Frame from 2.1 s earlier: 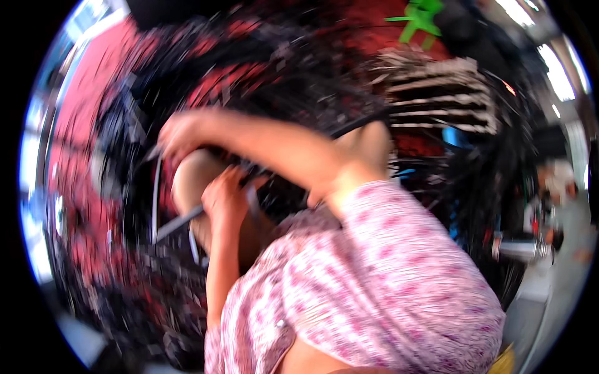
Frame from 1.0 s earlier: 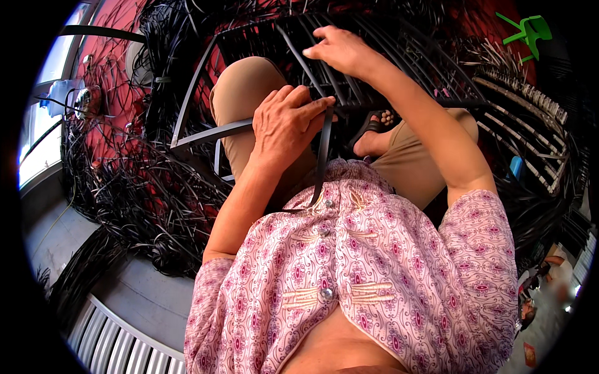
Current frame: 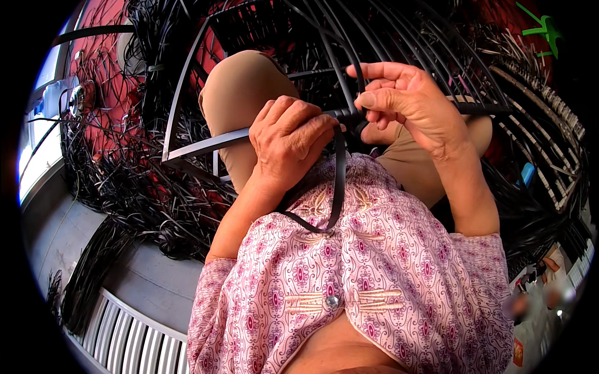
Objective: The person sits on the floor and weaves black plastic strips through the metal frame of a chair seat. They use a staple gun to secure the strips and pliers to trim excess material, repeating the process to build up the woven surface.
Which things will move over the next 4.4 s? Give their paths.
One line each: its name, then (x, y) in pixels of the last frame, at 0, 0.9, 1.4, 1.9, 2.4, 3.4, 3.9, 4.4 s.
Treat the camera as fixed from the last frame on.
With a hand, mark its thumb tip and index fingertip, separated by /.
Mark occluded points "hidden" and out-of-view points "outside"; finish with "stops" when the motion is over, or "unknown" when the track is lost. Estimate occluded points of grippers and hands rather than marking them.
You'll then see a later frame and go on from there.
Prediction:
black metal chair frame: (332, 70) (335, 71) (337, 72) (381, 76) (397, 75) (390, 75) (355, 57) (309, 72)
long black plastic strip: (340, 154) (340, 156) (340, 158) (282, 163) (256, 158) (283, 175) (278, 158) (295, 165)
gray and red pneumatic staple gun: hidden hidden hidden hidden (437, 79) (454, 73) (490, 130) (565, 181)
left hand: (333, 128)/(331, 120) (329, 138)/(334, 126) (325, 134)/(332, 129) (315, 134)/(314, 125) (295, 132)/(296, 129) (308, 146)/(302, 136) (304, 128)/(297, 117) (308, 127)/(307, 119)
right hand: (359, 89)/(352, 73) (325, 100)/(326, 102) (326, 106)/(327, 105) (549, 126)/(549, 108) (468, 101)/(467, 97) (366, 125)/(360, 116) (480, 125)/(483, 123) (570, 222)/(576, 165)

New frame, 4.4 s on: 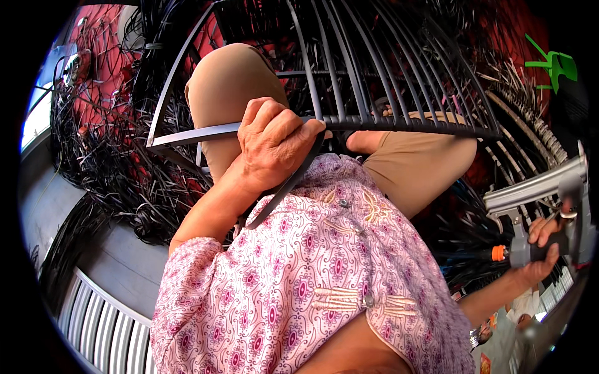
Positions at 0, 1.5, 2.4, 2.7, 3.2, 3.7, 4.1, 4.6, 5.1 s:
black metal chair frame: (328, 75) (296, 79) (348, 78) (346, 77) (326, 81) (312, 81) (311, 77) (312, 49) (323, 32)
long black plastic strip: (298, 173) (298, 192) (282, 163) (258, 155) (233, 127) (231, 129) (238, 117) (260, 29) outside
gray and red pneumatic staple gun: (552, 210) (404, 77) (549, 142) (486, 135) hidden hidden hidden hidden (403, 104)
left hand: (315, 133)/(318, 125) (311, 137)/(317, 128) (315, 129)/(308, 123) (291, 127)/(290, 117) (283, 112)/(278, 106) (276, 112)/(269, 109) (286, 97)/(267, 97) (310, 18)/(293, 21) outside
right hand: (555, 247)/(564, 197) (432, 126)/(412, 90) (557, 174)/(552, 151) (491, 142)/(487, 133) (398, 125)/(389, 120) (364, 156)/(353, 149) (452, 154)/(445, 149) (297, 86)/(310, 52) (326, 128)/(327, 120)

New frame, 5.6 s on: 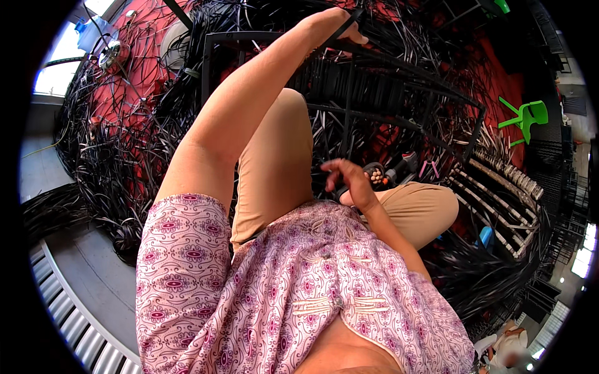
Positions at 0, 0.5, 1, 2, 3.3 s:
black metal chair frame: (346, 84) (349, 83) (346, 81) (341, 85) (313, 83)
left hand: (364, 41)/(349, 41) (365, 37)/(350, 37) (366, 45)/(351, 45) (369, 50)/(356, 56) unknown
right hand: (342, 166)/(326, 169) (341, 207)/(342, 206) (360, 54)/(376, 48) (354, 67)/(358, 52) (351, 76)/(358, 64)

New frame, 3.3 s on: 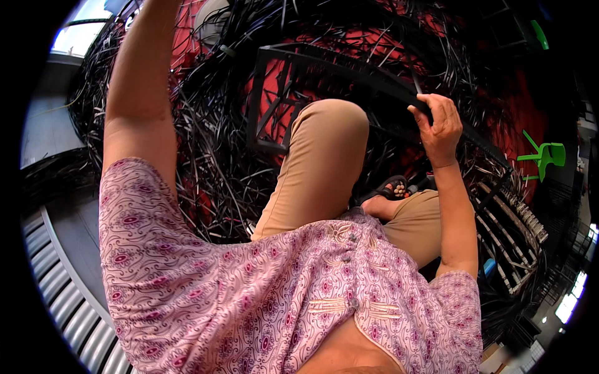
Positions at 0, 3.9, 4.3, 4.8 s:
black metal chair frame: (374, 103) (410, 71) (378, 65) (385, 67)
right hand: (412, 106)/(422, 96) (537, 33)/(538, 40) (476, 17)/(479, 20) (486, 26)/(488, 29)

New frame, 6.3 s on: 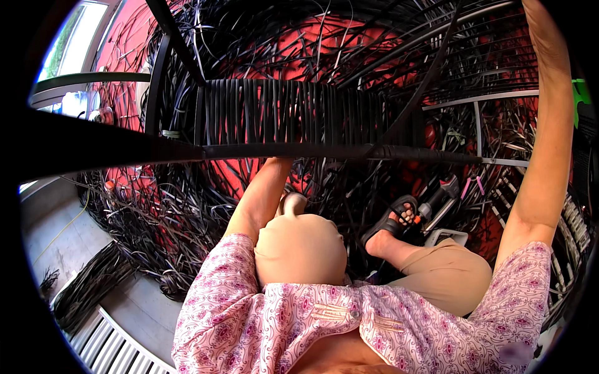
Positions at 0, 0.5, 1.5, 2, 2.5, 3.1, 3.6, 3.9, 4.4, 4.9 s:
black metal chair frame: (311, 123) (302, 131) (301, 140) (301, 140) (316, 142) (302, 136) (293, 124) (292, 126) stops
long black plastic strip: (421, 89) (377, 112) (300, 157) (331, 194) (304, 139) (292, 127) (320, 118) (318, 119) stops
left hand: (297, 116)/(301, 116) (305, 162)/(306, 166) (291, 198)/(297, 197) (308, 184)/(311, 196) (303, 123)/(312, 137) (264, 129)/(275, 134) (305, 140)/(308, 139) (305, 143)/(309, 142) (296, 140)/(301, 140) (303, 139)/(305, 140)

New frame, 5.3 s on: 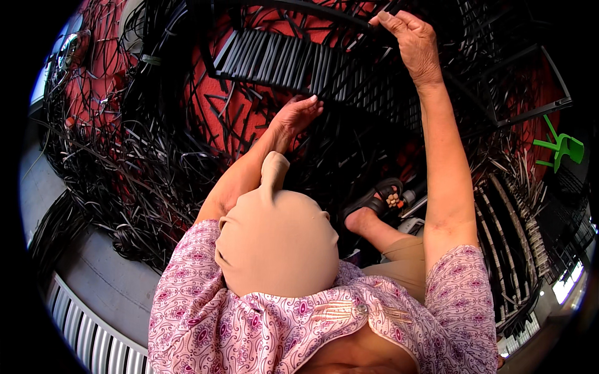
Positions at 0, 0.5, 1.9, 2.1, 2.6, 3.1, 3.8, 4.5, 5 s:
long black plastic strip: (342, 64) (359, 38) (353, 36) (344, 42) (354, 26) (348, 35) (353, 56) (350, 41) (352, 27)
left hand: (314, 94)/(315, 99) (361, 33)/(359, 11) (344, 39)/(340, 25) (332, 49)/(331, 33) (348, 27)/(352, 21) (343, 36)/(345, 31) (363, 28)/(374, 42) (335, 31)/(346, 33) (351, 24)/outside
right hand: (382, 13)/(375, 18) (377, 20)/(373, 24) (348, 22)/(355, 24) (350, 18)/(355, 25) (350, 27)/(358, 26) (353, 24)/(362, 6) (359, 29)/(359, 17) (355, 13)/(366, 32) (352, 11)/(350, 26)

